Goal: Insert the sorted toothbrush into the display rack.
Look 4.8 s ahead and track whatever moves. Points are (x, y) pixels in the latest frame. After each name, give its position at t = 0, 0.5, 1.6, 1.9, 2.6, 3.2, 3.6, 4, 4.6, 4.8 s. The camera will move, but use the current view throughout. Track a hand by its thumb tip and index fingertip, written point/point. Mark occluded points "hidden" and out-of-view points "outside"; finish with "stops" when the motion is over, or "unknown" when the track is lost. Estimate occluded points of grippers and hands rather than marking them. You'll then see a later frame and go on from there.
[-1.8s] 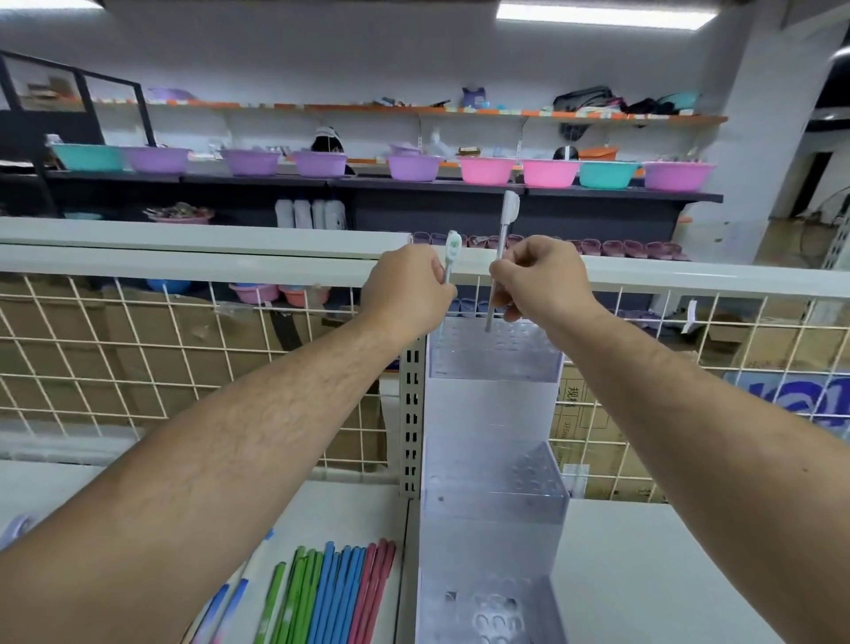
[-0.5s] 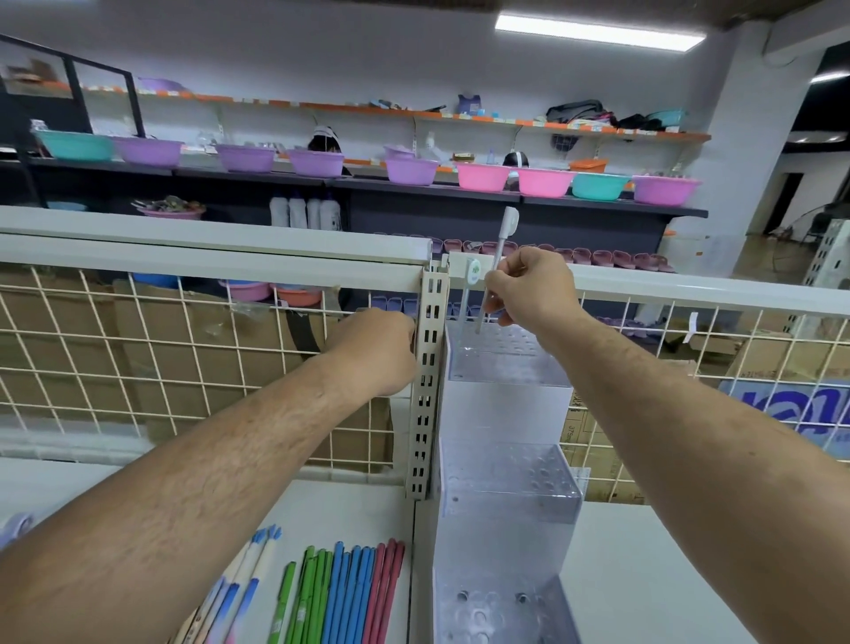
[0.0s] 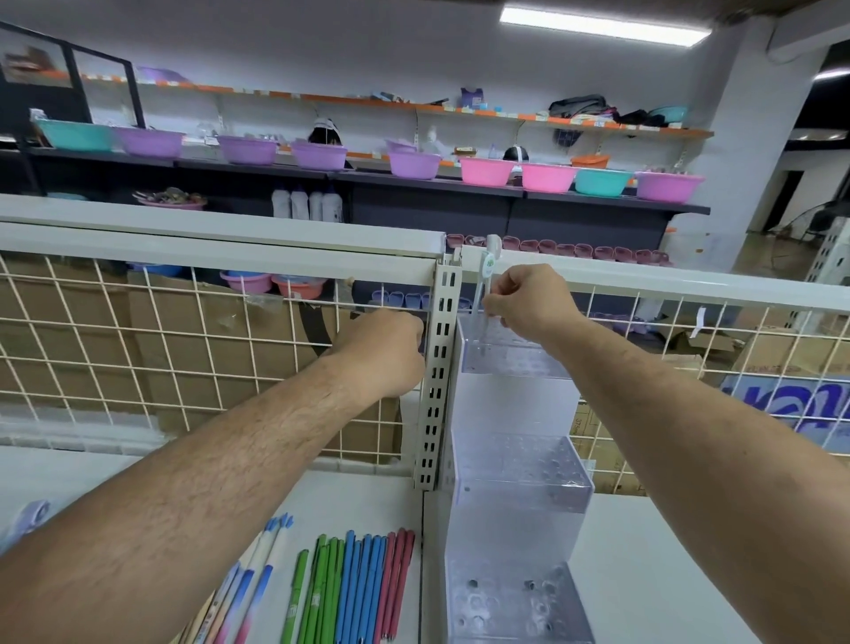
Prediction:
purple toothbrush: hidden hidden hidden hidden (44, 557) (44, 557) (51, 548) (53, 541) (40, 512) (67, 525)
light teal toothbrush: hidden hidden hidden hidden hidden hidden hidden (1, 557) outside (16, 539)
left hand: (405, 348)/(414, 352) (414, 351)/(417, 351) (362, 512)/(377, 466) (231, 605)/(253, 541) outside outside outside outside outside (8, 525)/(17, 527)
right hand: (490, 304)/(493, 305) (489, 319)/(493, 325) (405, 510)/(425, 460) (284, 622)/(312, 551) outside/(37, 548) outside outside/(1, 596) outside outside (1, 566)/(7, 552)

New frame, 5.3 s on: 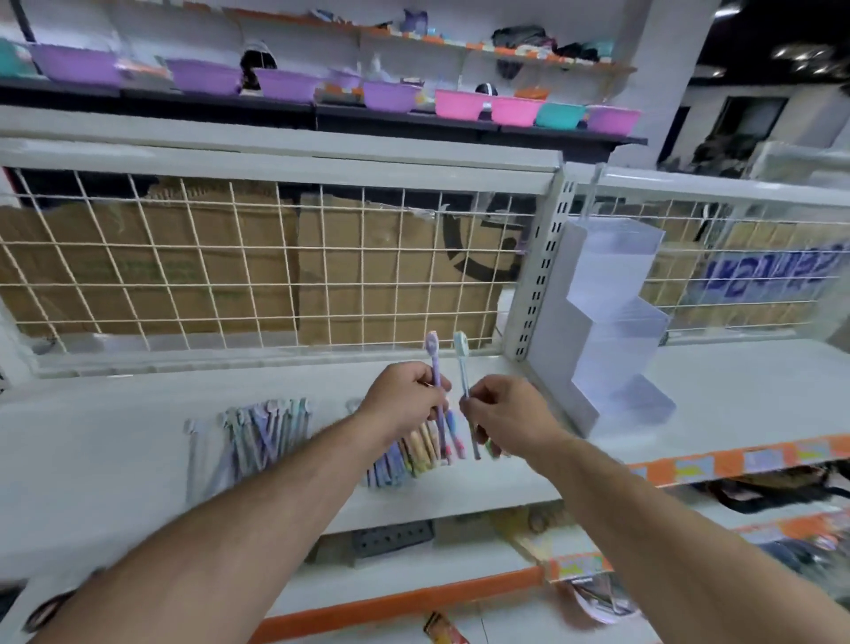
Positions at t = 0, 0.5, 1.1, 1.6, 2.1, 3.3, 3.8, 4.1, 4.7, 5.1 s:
purple toothbrush: (438, 394) (575, 334) (603, 267) (634, 160) (616, 173) (603, 205) stops
light teal toothbrush: (467, 394) (634, 337) (645, 266) (666, 179) (654, 173) (642, 174) (628, 173) (620, 178) (608, 202) (617, 203)
left hand: (437, 398)/(447, 395) (591, 336)/(590, 341) (615, 253)/(612, 267) (640, 147)/(641, 154) (621, 166)/(618, 172) (608, 180)/(607, 161) (602, 190)/(601, 169) (589, 224)/(589, 221) (579, 240)/(588, 239) (584, 239)/(583, 237)
right hand: (468, 407)/(472, 419) (628, 342)/(632, 348) (641, 269)/(643, 268) (663, 178)/(666, 179) (650, 177)/(651, 177) (637, 178)/(640, 178) (625, 174)/(626, 176) (617, 181)/(620, 183) (605, 214)/(610, 214) (608, 216)/(624, 218)

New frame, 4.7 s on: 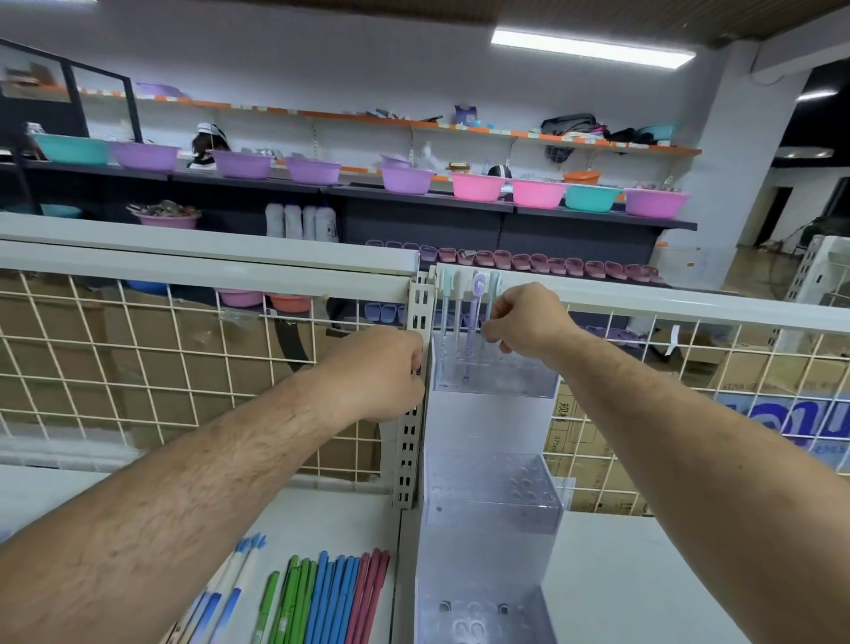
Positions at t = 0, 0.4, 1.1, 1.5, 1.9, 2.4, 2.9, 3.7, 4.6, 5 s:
periwinkle blue toothbrush: hidden hidden hidden hidden hidden hidden hidden outside (215, 640) (382, 621)
pinkish white toothbrush: hidden hidden hidden hidden hidden hidden hidden outside (192, 614) (350, 587)
pale green toothbrush with dark tip: hidden hidden hidden hidden hidden hidden hidden outside (183, 601) (340, 570)
left hand: (407, 372)/(411, 374) (416, 371)/(419, 368) (402, 446)/(403, 448) (287, 602)/(298, 565) outside/(131, 575) outside outside outside (200, 619)/(187, 617) (354, 586)/(347, 582)
right hand: (491, 331)/(494, 332) (484, 336)/(503, 341) (460, 458)/(477, 422) (352, 602)/(370, 549) outside/(187, 574) outside outside outside outside (384, 599)/(390, 615)

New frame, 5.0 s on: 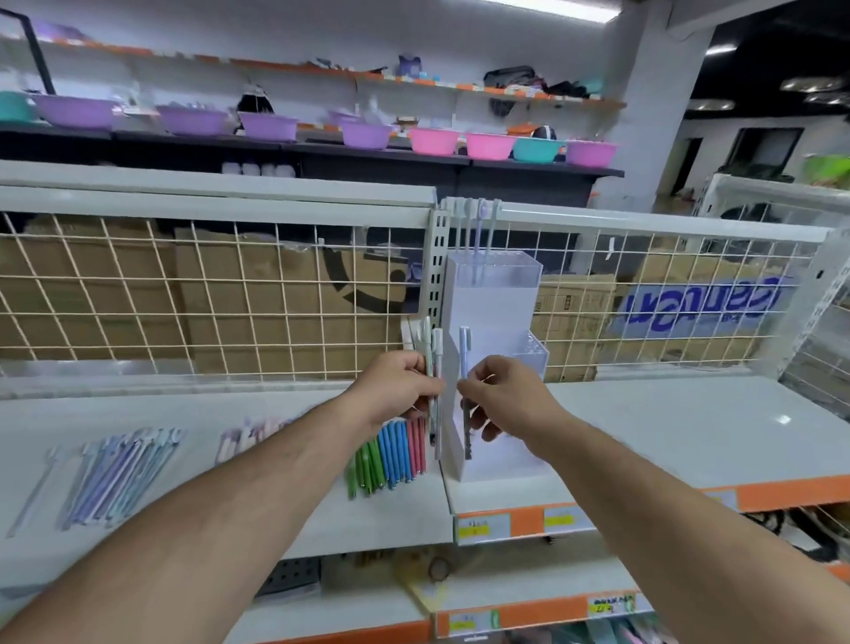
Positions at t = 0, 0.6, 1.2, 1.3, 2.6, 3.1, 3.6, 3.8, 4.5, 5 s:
periwinkle blue toothbrush: (466, 392) (511, 292) (519, 207) (513, 209) (499, 236) stops
pinkish white toothbrush: (438, 388) (475, 314) (473, 294) (474, 294) (499, 296) (532, 224) (515, 213) (510, 224) (508, 236) (508, 236)
pale green toothbrush with dark tip: (430, 380) (470, 303) (473, 283) (473, 282) (498, 286) (490, 284) (480, 287) (481, 287) (485, 284) (525, 259)
left hand: (441, 387)/(436, 386) (481, 306)/(475, 307) (476, 293)/(477, 288) (477, 292)/(477, 285) (502, 296)/(504, 294) (498, 285)/(491, 296) (489, 290)/(479, 301) (489, 290)/(481, 301) (493, 287)/(485, 296) (513, 300)/(508, 301)
right hand: (464, 384)/(468, 392) (512, 283)/(513, 289) (517, 203)/(519, 207) (514, 205)/(515, 209) (501, 272)/(511, 283) (538, 204)/(537, 209) (520, 190)/(522, 192) (513, 207)/(514, 207) (512, 229)/(520, 236) (520, 250)/(526, 257)

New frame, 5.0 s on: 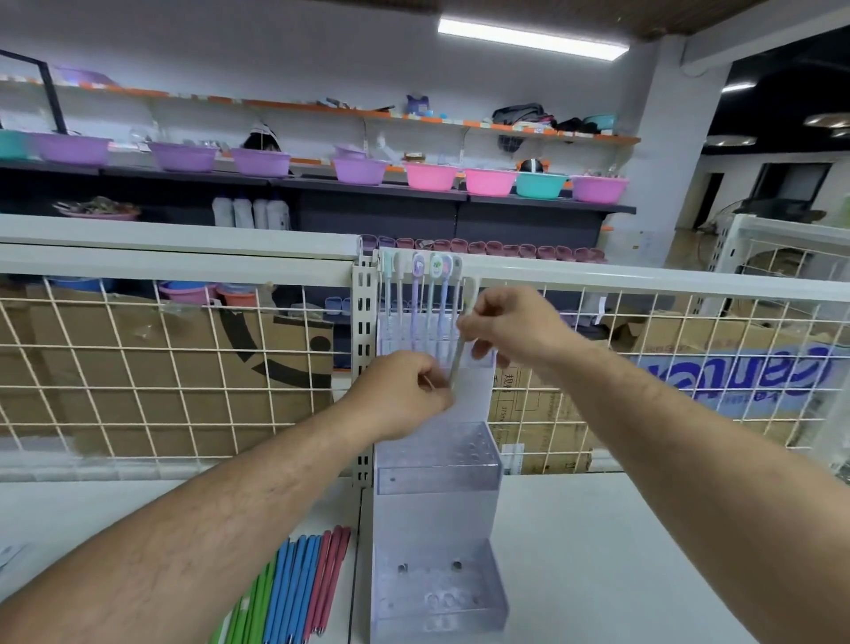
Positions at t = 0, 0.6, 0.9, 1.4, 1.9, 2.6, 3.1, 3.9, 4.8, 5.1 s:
pale green toothbrush with dark tip: (461, 339) (481, 266) (478, 266) (471, 283) (469, 300) stops
left hand: (452, 390)/(444, 391) (409, 396)/(416, 388) (410, 396)/(416, 387) (412, 397)/(416, 386) (410, 398)/(414, 384) (409, 431)/(409, 407) (270, 515)/(278, 506) outside outside outside
right hand: (460, 323)/(469, 332) (483, 246)/(480, 251) (480, 242)/(479, 250) (471, 267)/(471, 270) (474, 299)/(477, 307) (451, 424)/(458, 395) (308, 519)/(320, 481) outside outside outside

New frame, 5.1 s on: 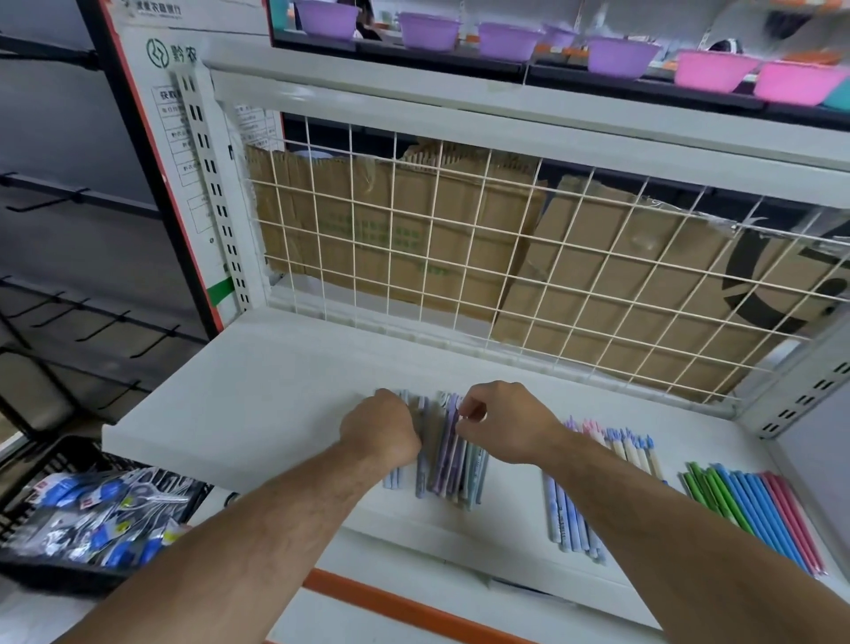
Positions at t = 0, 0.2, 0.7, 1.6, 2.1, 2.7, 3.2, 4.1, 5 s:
pale blue toothbrush: hidden hidden hidden (611, 428) outside outside outside outside outside
pair of pale blue toothbrushes: (396, 449) (390, 449) (374, 450) (579, 433) outside outside outside outside outside
left hand: (402, 426)/(383, 405) (382, 432)/(385, 426) (372, 437)/(375, 424) (595, 426)/(594, 431) outside outside outside outside outside
right hand: (461, 421)/(461, 419) (464, 424)/(463, 423) (457, 430)/(457, 427) (594, 466)/(604, 485) outside outside outside outside outside

